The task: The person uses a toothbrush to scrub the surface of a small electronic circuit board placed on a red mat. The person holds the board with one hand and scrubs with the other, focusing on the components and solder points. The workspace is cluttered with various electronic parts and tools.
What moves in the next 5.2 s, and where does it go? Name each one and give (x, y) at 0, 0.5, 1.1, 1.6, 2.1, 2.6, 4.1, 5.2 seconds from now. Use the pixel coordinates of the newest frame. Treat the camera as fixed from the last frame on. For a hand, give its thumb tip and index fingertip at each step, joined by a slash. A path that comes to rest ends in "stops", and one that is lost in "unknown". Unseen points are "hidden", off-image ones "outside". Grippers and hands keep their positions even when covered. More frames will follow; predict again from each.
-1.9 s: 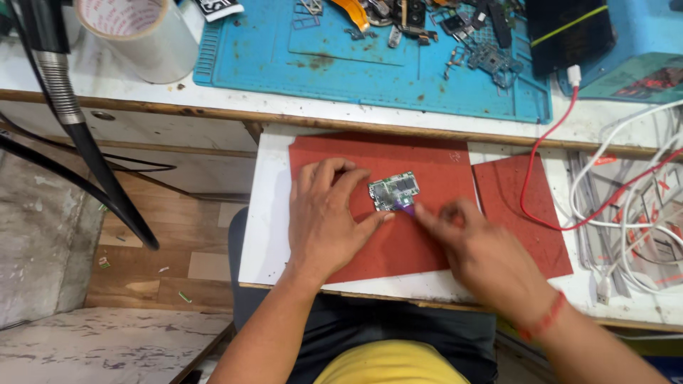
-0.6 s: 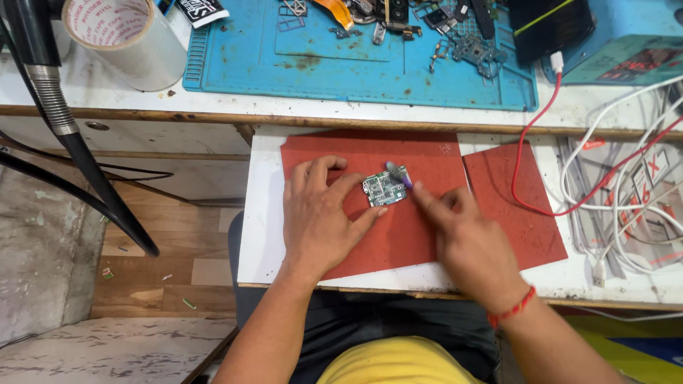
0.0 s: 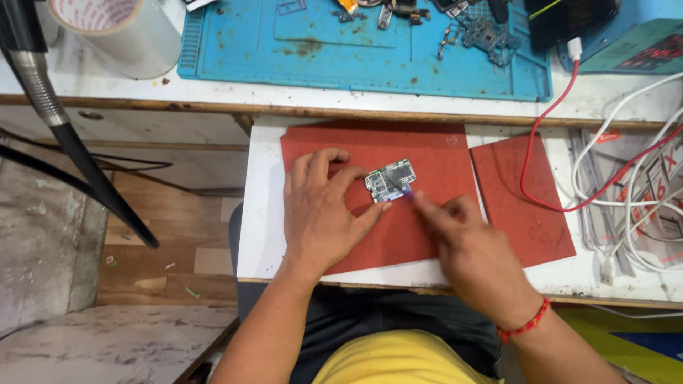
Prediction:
purple toothbrush: (409, 194) (408, 177) (425, 179) (412, 195) (407, 202) (414, 190) (400, 191) (395, 187)
left hand: (383, 208)/(363, 178) (383, 208)/(358, 171) (383, 206)/(365, 177) (386, 204)/(365, 174) (387, 206)/(366, 174) (388, 207)/(366, 173) (377, 199)/(361, 161) (378, 198)/(359, 166)
right hand: (440, 236)/(418, 195) (439, 212)/(416, 177) (449, 213)/(432, 178) (455, 239)/(420, 191) (454, 244)/(419, 198) (455, 227)/(416, 186) (429, 255)/(402, 194) (437, 232)/(403, 189)

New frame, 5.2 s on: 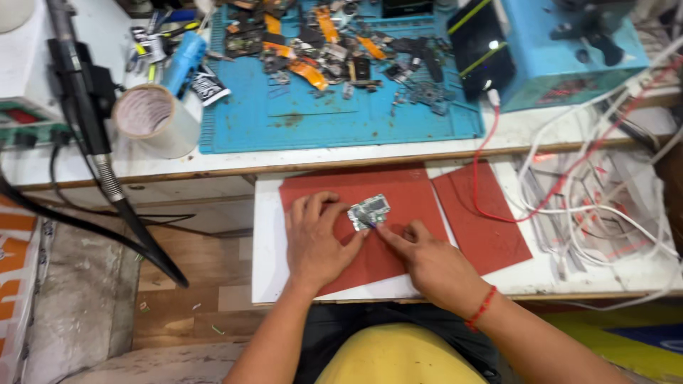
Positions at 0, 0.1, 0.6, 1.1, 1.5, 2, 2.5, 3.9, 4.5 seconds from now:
purple toothbrush: (377, 224) (387, 206) (387, 209) (367, 212) (387, 217) (391, 208) (361, 230) (387, 210) (383, 219)
left hand: (364, 234)/(346, 210) (363, 238)/(347, 213) (365, 238)/(349, 215) (364, 233)/(347, 197) (367, 228)/(349, 201) (362, 235)/(347, 208) (360, 238)/(342, 200) (365, 240)/(347, 216) (359, 237)/(343, 215)
right hand: (415, 257)/(383, 225) (422, 239)/(397, 203) (412, 239)/(394, 209) (406, 247)/(376, 213) (415, 250)/(390, 213) (416, 241)/(401, 208) (404, 264)/(374, 225) (422, 246)/(397, 206) (409, 250)/(388, 216)

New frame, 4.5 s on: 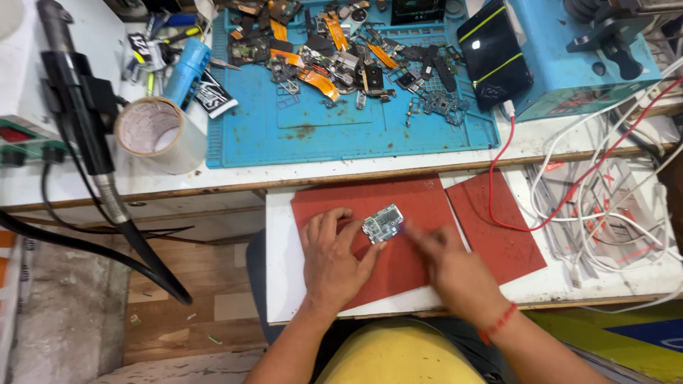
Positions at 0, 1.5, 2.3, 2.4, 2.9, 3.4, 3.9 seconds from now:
purple toothbrush: (402, 226) (394, 230) (394, 239) (401, 230) (417, 218) (410, 213) (402, 230)
right hand: (431, 257)/(408, 222) (428, 262)/(403, 228) (429, 280)/(399, 238) (436, 269)/(405, 231) (440, 251)/(425, 218) (423, 245)/(418, 211) (436, 260)/(409, 226)

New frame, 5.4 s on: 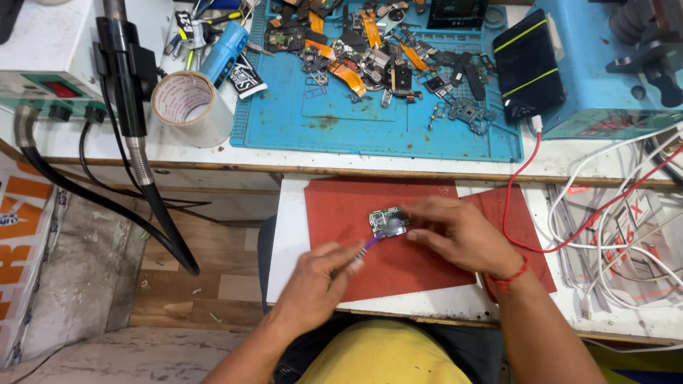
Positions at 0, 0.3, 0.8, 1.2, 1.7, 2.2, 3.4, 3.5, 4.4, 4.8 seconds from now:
purple toothbrush: (369, 245) (370, 233) (374, 233) (373, 237) (355, 219) (363, 230) (376, 235) (362, 225) (354, 218) (359, 224)
left hand: (359, 264)/(363, 241) (347, 258)/(364, 236) (348, 249)/(365, 231) (346, 255)/(363, 236) (338, 239)/(348, 225) (341, 253)/(356, 230) (347, 254)/(370, 237) (343, 243)/(358, 226) (335, 241)/(345, 225) (338, 241)/(353, 227)
right hand: (413, 238)/(404, 212) (404, 233)/(401, 201) (406, 232)/(404, 200) (406, 230)/(405, 201) (407, 235)/(406, 204) (410, 230)/(403, 207) (408, 226)/(401, 204) stops

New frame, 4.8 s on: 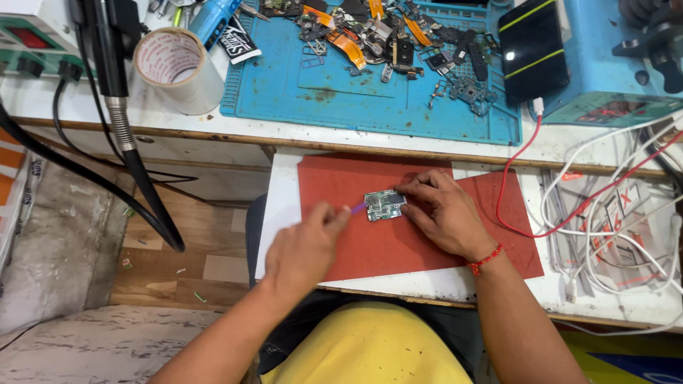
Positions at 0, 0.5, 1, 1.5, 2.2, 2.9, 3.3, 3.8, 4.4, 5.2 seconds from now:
purple toothbrush: (356, 209) (353, 206) (358, 216) (366, 228) (355, 217) (353, 209) (365, 222) (353, 208) (360, 221) (361, 227)
left hand: (335, 226)/(350, 212) (328, 230)/(341, 212) (339, 233)/(350, 219) (340, 243)/(356, 228) (331, 234)/(346, 223) (335, 228)/(343, 217) (342, 240)/(357, 223) (334, 229)/(342, 217) (337, 240)/(350, 225) (335, 247)/(352, 228)
right hand: (406, 210)/(399, 188) (404, 211)/(398, 189) (398, 219)/(395, 189) (397, 217)/(395, 188) (401, 219)/(396, 190) (401, 218)/(396, 189) (400, 216)/(395, 188) (402, 218)/(397, 189) (402, 217)/(397, 190) (398, 222)/(394, 192)

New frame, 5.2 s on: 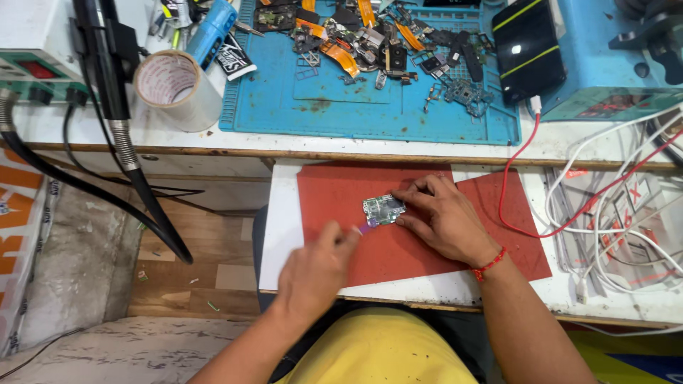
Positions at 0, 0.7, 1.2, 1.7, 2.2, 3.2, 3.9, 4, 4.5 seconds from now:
purple toothbrush: (363, 228) (361, 226) (423, 225) (394, 211) (396, 219) (386, 235) (405, 232) (404, 215) (414, 227)
left hand: (338, 248)/(355, 230) (348, 245)/(351, 232) (386, 238)/(376, 202) (378, 232)/(364, 202) (375, 232)/(361, 203) (376, 234)/(366, 204) (382, 232)/(366, 204) (380, 232)/(363, 205) (384, 232)/(370, 204)
right hand: (400, 222)/(395, 193) (399, 221)/(394, 189) (423, 257)/(424, 224) (419, 254)/(401, 217) (418, 262)/(397, 222) (420, 280)/(395, 240) (431, 279)/(412, 234) (428, 258)/(412, 219) (438, 276)/(420, 234)

